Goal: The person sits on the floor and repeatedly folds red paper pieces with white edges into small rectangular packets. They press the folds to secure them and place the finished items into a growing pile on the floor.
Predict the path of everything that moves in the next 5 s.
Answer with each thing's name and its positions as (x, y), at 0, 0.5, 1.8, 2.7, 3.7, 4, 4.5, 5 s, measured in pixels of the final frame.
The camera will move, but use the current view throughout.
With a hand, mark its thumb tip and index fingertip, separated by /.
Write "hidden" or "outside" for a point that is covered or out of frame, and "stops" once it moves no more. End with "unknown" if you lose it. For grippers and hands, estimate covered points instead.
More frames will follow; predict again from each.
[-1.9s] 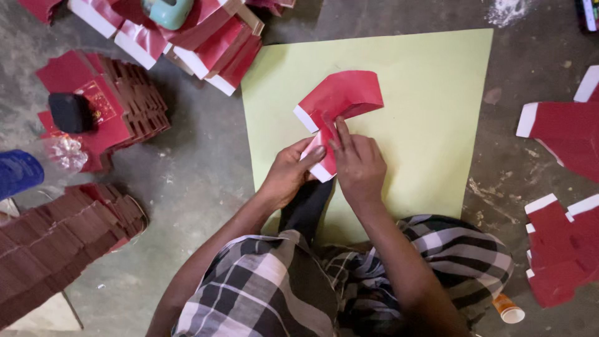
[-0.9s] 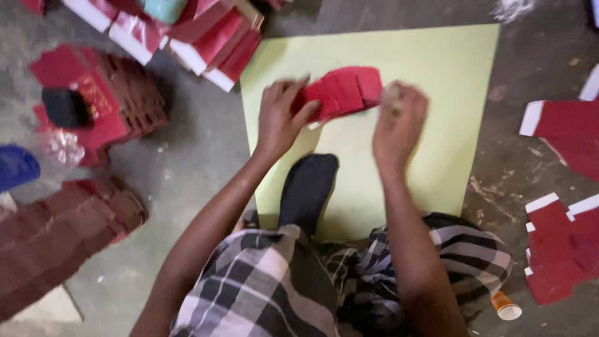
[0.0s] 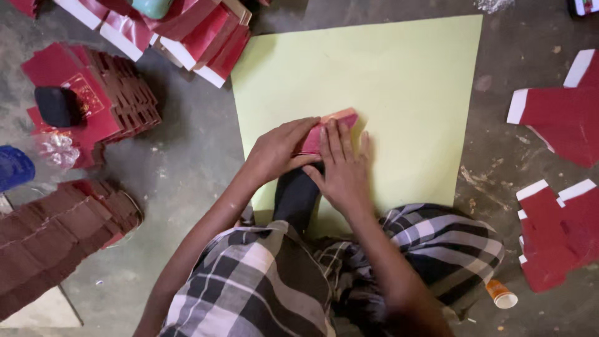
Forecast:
stack of red paper pieces with white edges: (326, 133) (326, 146) (318, 145) (314, 139) (323, 143) (327, 145) (324, 110) (314, 140)
left hand: (313, 163)/(310, 125) (313, 134)/(317, 130) (306, 123)/(307, 121) (303, 108)/(298, 115) (319, 163)/(314, 133) (317, 151)/(312, 129) (314, 125)/(303, 103) (298, 141)/(299, 129)
right hand: (313, 175)/(335, 140) (333, 161)/(354, 119) (311, 157)/(329, 127) (310, 159)/(330, 136) (355, 160)/(346, 114) (363, 151)/(338, 124) (325, 165)/(337, 135) (348, 159)/(370, 120)

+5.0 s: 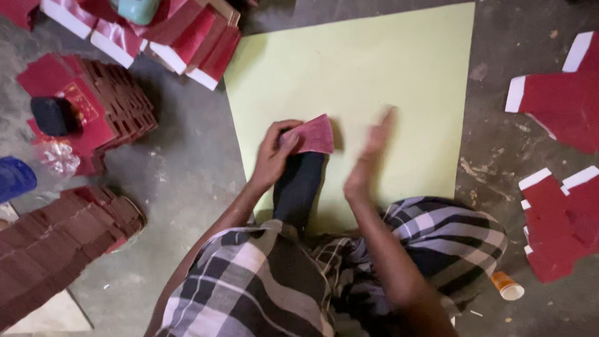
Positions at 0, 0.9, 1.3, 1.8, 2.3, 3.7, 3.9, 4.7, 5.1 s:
stack of red paper pieces with white edges: (312, 136) (317, 136) (321, 129) (358, 148) (344, 143) (320, 138) (326, 143) (329, 133) (326, 144)
left hand: (299, 137)/(300, 124) (318, 158)/(307, 125) (311, 149)/(302, 125) (328, 161)/(341, 145) (319, 155)/(321, 130) (299, 127)/(308, 123) (309, 129)/(316, 125) (310, 128)/(312, 125) (318, 151)/(317, 124)
right hand: (349, 155)/(372, 113) (356, 150)/(380, 117) (331, 145)/(380, 113) (351, 148)/(362, 126) (383, 144)/(410, 120) (371, 150)/(381, 107) (357, 152)/(362, 107) (355, 134)/(339, 107) (364, 132)/(328, 122)

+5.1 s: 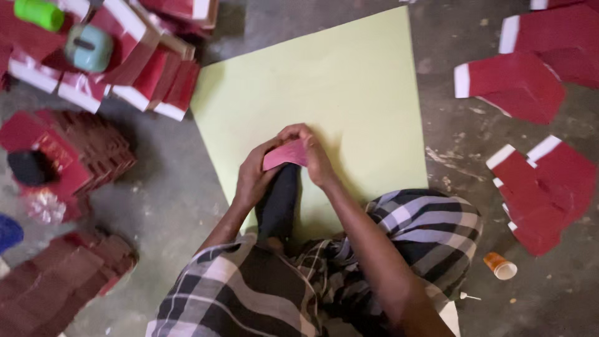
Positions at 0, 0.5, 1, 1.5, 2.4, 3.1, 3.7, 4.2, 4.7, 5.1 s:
stack of red paper pieces with white edges: (285, 154) (309, 153) (367, 85) (512, 224) (460, 226) (448, 219) (451, 161) (443, 148) (438, 149) (422, 148)
left hand: (281, 163)/(275, 139) (318, 170)/(307, 152) (376, 115)/(364, 74) (528, 268)/(527, 225) (462, 242)/(462, 234) (453, 231)/(451, 220) (457, 167)/(446, 157) (427, 169)/(451, 148) (421, 163)/(441, 146) (417, 165)/(438, 145)
right hand: (312, 136)/(283, 135) (349, 123)/(323, 141) (417, 202)/(405, 144) (568, 281)/(561, 240) (483, 266)/(526, 242) (468, 239)/(473, 225) (460, 173)/(460, 170) (444, 164)/(442, 166) (447, 168)/(426, 178) (434, 167)/(430, 186)

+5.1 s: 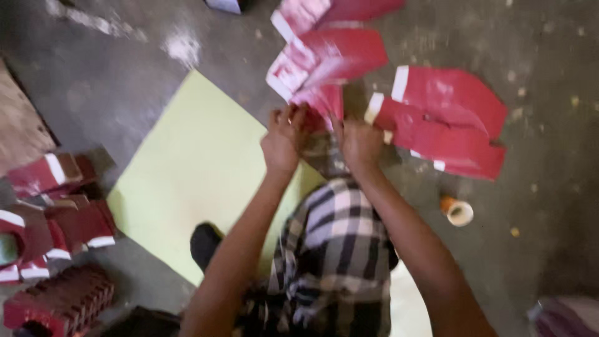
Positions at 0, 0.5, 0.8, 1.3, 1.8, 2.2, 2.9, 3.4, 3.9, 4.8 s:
stack of red paper pieces with white edges: (318, 105) (330, 104) (326, 112) (129, 237) stops
stack of red paper pieces with white edges: (452, 96) (452, 96) (452, 96) (488, 119) (520, 84) outside (102, 331) (100, 324) outside (101, 330)
left hand: (308, 132)/(303, 105) (305, 133)/(296, 111) (344, 132)/(346, 118) (439, 117)/(451, 88) (432, 105)/(437, 54) (185, 298)/(171, 259) (191, 274)/(161, 260) (186, 256)/(170, 244) (176, 288)/(191, 263) (182, 278)/(175, 262)
right hand: (333, 114)/(352, 128) (339, 127)/(362, 144) (515, 133)/(508, 135) (505, 113)/(485, 120) (496, 108)/(522, 92) (210, 284)/(202, 267) (188, 265)/(173, 234) (183, 273)/(159, 249) (169, 270)/(164, 238) (187, 232)/(187, 191)

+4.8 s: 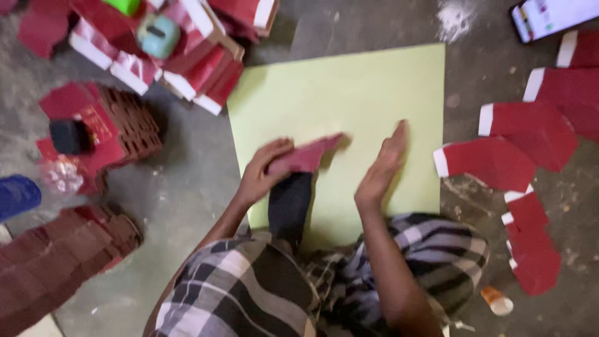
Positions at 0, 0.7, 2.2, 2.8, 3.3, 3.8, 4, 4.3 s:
stack of red paper pieces with white edges: (304, 156) (309, 164) (308, 151) (309, 150) (307, 158) (331, 149) (302, 115) (297, 152)
left hand: (292, 166)/(293, 145) (292, 144)/(297, 140) (304, 165)/(302, 140) (295, 146)/(299, 143) (301, 156)/(299, 145) (332, 167)/(320, 152) (304, 130)/(290, 118) (293, 161)/(289, 142)
right hand: (392, 161)/(396, 129) (338, 157)/(345, 119) (313, 191)/(340, 153) (318, 167)/(340, 133) (343, 128)/(315, 131) (362, 115)/(336, 133) (318, 148)/(322, 128) (317, 167)/(341, 121)

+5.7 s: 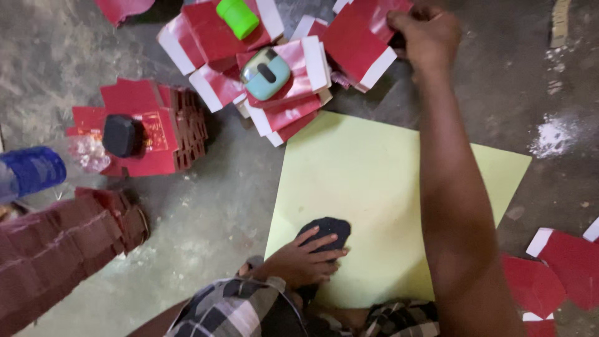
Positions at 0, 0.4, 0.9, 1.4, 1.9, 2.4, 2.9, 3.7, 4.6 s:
stack of red paper pieces with white edges: (379, 17) (380, 12) (376, 15) (371, 17) (377, 23) (383, 28) stops
red paper stack with fanned white ends: hidden hidden hidden hidden (470, 101) (470, 101) (448, 122) (475, 166) (384, 232)
left hand: (327, 280)/(334, 268) (326, 278)/(333, 266) (324, 278)/(332, 266) (324, 278)/(330, 267) (317, 264)/(325, 258) (389, 187)/(408, 186) (508, 113)/(520, 125) (512, 168)/(525, 157) (372, 255)/(373, 239)
right hand: (392, 19)/(401, 19) (391, 19)/outside (389, 20)/(423, 11) (395, 5)/(422, 5) (398, 212)/(400, 200) (392, 245)/(400, 229) (390, 237)/(393, 224) (383, 228)/(380, 214) (390, 266)/(407, 250)

